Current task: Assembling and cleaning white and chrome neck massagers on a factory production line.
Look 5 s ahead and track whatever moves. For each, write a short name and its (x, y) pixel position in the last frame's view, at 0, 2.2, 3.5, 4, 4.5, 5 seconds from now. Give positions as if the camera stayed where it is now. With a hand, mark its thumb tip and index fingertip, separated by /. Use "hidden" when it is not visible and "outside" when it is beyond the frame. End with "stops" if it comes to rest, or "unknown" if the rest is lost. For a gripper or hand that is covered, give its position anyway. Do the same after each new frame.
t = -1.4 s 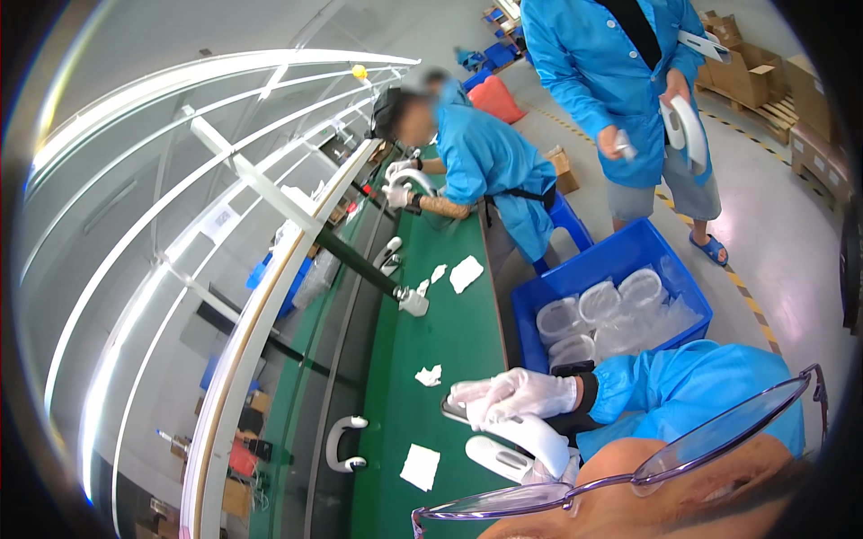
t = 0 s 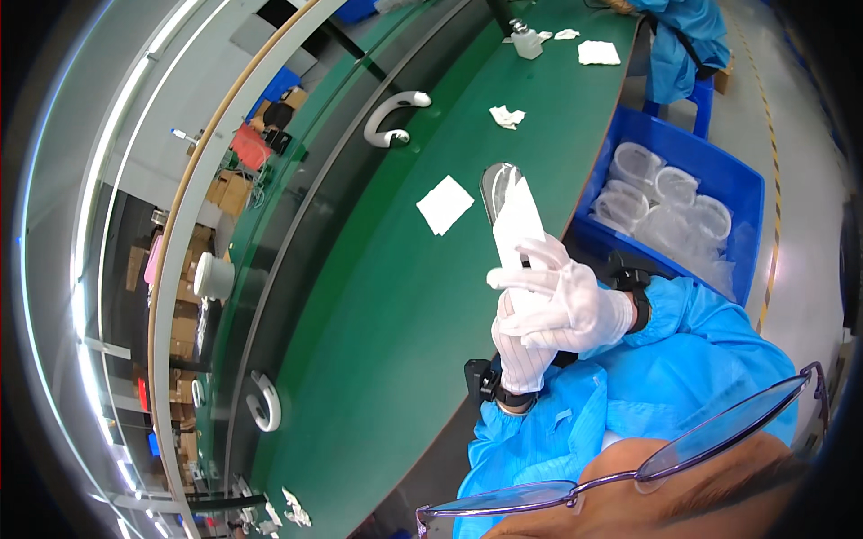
white and chrome neck massager: (519, 243) (447, 336) (448, 383) (455, 391) stops
crumpled white wiping cloth: hidden (454, 267) (437, 364) (440, 376) (425, 366) (435, 387)
left hand: (562, 305)/(531, 285) (432, 364)/(410, 371) (433, 396)/(408, 404) (440, 404)/(414, 420) (443, 418)/(432, 416) (446, 414)/(420, 423)
right hand: (530, 329)/(517, 321) (436, 270)/(418, 272) (463, 359)/(448, 361) (471, 363)/(438, 369) (444, 379)/(443, 372) (457, 380)/(453, 373)

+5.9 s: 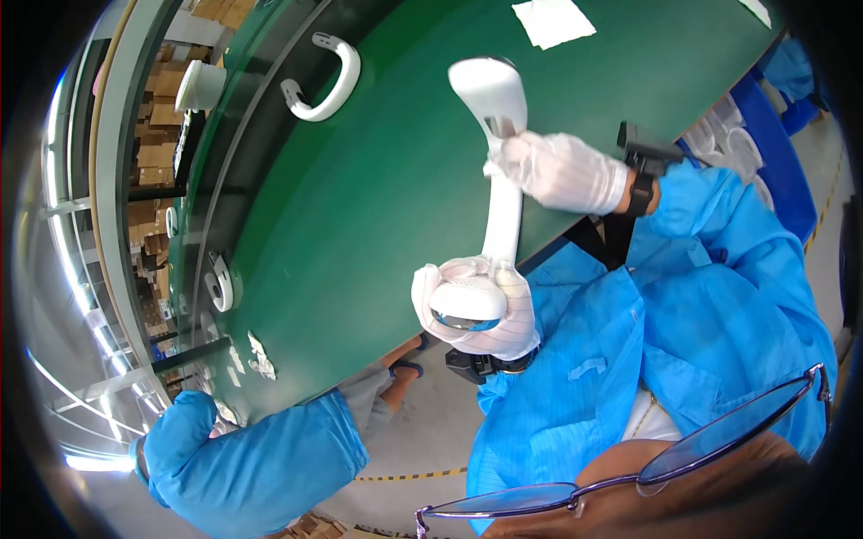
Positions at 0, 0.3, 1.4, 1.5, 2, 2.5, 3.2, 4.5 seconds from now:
white and chrome neck massager: (503, 220) (486, 217) (459, 220) (453, 213) (449, 191) (459, 206) (448, 206) (573, 208)
crumpled white wiping cloth: (495, 166) (490, 258) (500, 238) (499, 248) (496, 306) hidden hidden (493, 92)
left hand: (500, 255)/(416, 274) (482, 278)/(412, 290) (513, 289)/(451, 309) (512, 293)/(450, 311) (505, 295)/(436, 309) (507, 301)/(431, 310) (481, 186)/(394, 194) (465, 211)/(443, 191)
right hand: (512, 181)/(505, 163) (503, 257)/(489, 250) (511, 222)/(501, 215) (507, 211)/(486, 200) (514, 295)/(481, 288) (512, 275)/(485, 261) (493, 184)/(475, 162) (487, 120)/(481, 112)

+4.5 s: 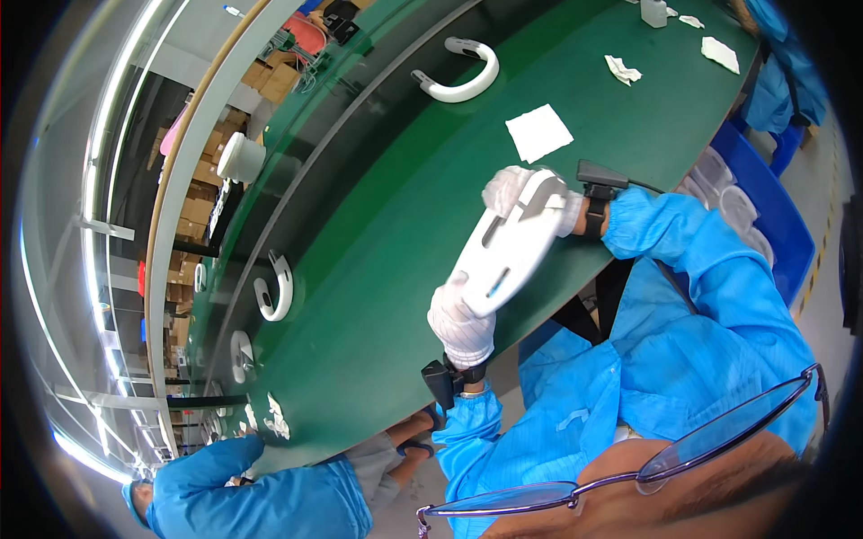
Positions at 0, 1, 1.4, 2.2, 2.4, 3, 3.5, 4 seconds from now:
white and chrome neck massager: (506, 249) (433, 279) (410, 159) (361, 110) (370, 101) (336, 102) stops
white and chrome neck massager: (283, 296) (283, 296) (283, 296) (283, 296) (283, 296) (262, 273) (162, 325) (330, 310)
crumpled white wiping cloth: (502, 193) (581, 207) (597, 196) (598, 214) (599, 210) (588, 214) (411, 240) (331, 204)
left hand: (479, 289)/(461, 271) (459, 311)/(462, 308) (400, 211)/(402, 206) (414, 149)/(390, 149) (392, 138)/(380, 136) (320, 244)/(312, 241) (336, 253)/(329, 245) (436, 327)/(422, 314)
right hand: (497, 216)/(492, 210) (594, 203)/(573, 199) (605, 195)/(589, 191) (612, 207)/(595, 204) (609, 200)/(589, 197) (606, 204)/(589, 199) (438, 243)/(406, 235) (357, 243)/(335, 228)

